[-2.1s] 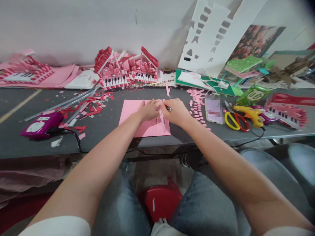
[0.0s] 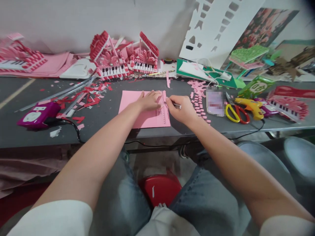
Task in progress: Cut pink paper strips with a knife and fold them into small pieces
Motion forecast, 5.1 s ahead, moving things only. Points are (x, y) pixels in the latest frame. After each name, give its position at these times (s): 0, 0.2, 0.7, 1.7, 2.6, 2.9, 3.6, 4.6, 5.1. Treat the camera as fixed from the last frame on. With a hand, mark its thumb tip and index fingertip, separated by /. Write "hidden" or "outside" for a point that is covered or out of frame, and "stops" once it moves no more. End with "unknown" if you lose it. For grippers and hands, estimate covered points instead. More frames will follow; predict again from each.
slim metal craft knife: (175, 104) (171, 108) (173, 122) (177, 110) (181, 122) (184, 110) (177, 110) (178, 107) (177, 111)
right hand: (167, 99)/(176, 107) (165, 103)/(171, 111) (166, 117)/(172, 127) (170, 104)/(178, 113) (170, 114)/(182, 125) (175, 101)/(181, 114) (169, 104)/(177, 113) (171, 101)/(179, 111) (169, 103)/(177, 113)

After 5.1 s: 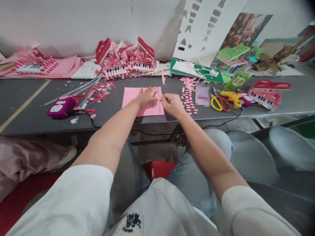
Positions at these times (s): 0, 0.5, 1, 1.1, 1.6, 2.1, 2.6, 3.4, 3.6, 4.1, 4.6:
slim metal craft knife: (167, 101) (172, 101) (168, 95) (169, 95) (165, 98) (167, 96) (168, 94) (167, 96) (166, 96) (169, 105) (175, 98)

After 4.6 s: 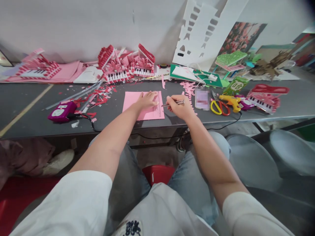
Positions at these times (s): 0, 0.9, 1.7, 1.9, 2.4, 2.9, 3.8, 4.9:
slim metal craft knife: (175, 103) (168, 99) (171, 109) (173, 101) (169, 99) (166, 101) (173, 114) (167, 100)
right hand: (165, 96)/(170, 107) (161, 95)/(165, 102) (164, 106)/(171, 114) (165, 95)/(170, 105) (163, 95)/(165, 102) (161, 98)/(166, 104) (164, 109)/(172, 118) (162, 96)/(166, 103)

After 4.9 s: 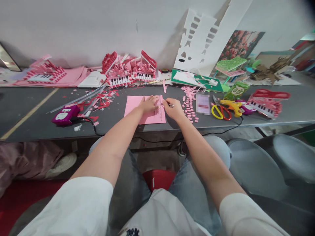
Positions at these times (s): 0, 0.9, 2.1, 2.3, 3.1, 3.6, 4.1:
slim metal craft knife: (169, 104) (176, 95) (163, 93) (163, 97) (166, 98) stops
right hand: (164, 100)/(168, 107) (168, 89)/(166, 97) (161, 96)/(156, 92) (160, 99)/(157, 97) (162, 99)/(159, 97) (161, 103)/(158, 100) (165, 102)/(158, 100)

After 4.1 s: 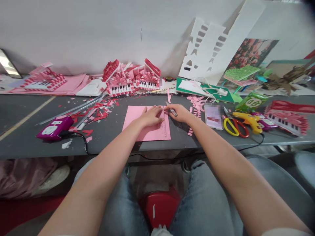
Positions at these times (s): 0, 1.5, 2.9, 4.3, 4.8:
slim metal craft knife: (172, 110) (173, 103) (172, 103) (173, 100) (170, 101)
right hand: (170, 113)/(162, 111) (167, 97)/(167, 105) (166, 99)/(169, 108) (167, 96)/(168, 104) (165, 98)/(169, 107)

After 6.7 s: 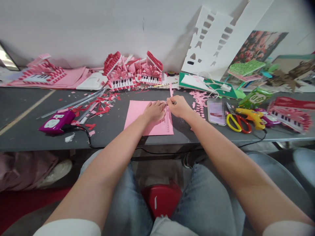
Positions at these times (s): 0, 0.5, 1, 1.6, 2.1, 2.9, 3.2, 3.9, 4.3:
slim metal craft knife: (173, 102) (173, 107) (175, 114) (177, 120) (179, 131) (178, 100) (178, 107) hidden hidden
right hand: (168, 99)/(172, 107) (168, 103)/(171, 112) (169, 110)/(174, 117) (170, 115)/(177, 123) (171, 124)/(178, 133) (176, 104)/(172, 99) (180, 104)/(172, 101) (168, 104)/(166, 101) (169, 103)/(166, 100)

